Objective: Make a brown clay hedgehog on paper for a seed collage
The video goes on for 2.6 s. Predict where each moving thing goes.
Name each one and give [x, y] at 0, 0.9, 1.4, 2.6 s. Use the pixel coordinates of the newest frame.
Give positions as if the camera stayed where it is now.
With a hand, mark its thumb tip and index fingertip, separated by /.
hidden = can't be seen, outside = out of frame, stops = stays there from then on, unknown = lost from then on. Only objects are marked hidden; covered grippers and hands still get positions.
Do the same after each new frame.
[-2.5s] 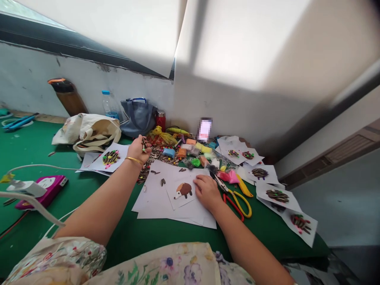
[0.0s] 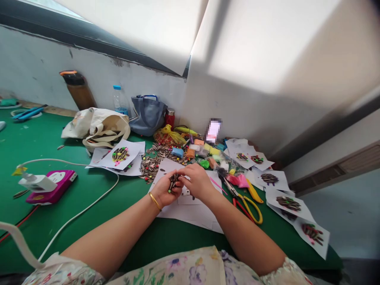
single small dark twig piece: hidden [190, 174] [192, 187] [190, 188]
right hand: [181, 177]/[177, 174] [191, 174]/[190, 171] [197, 184]/[196, 187] [192, 184]/[190, 187]

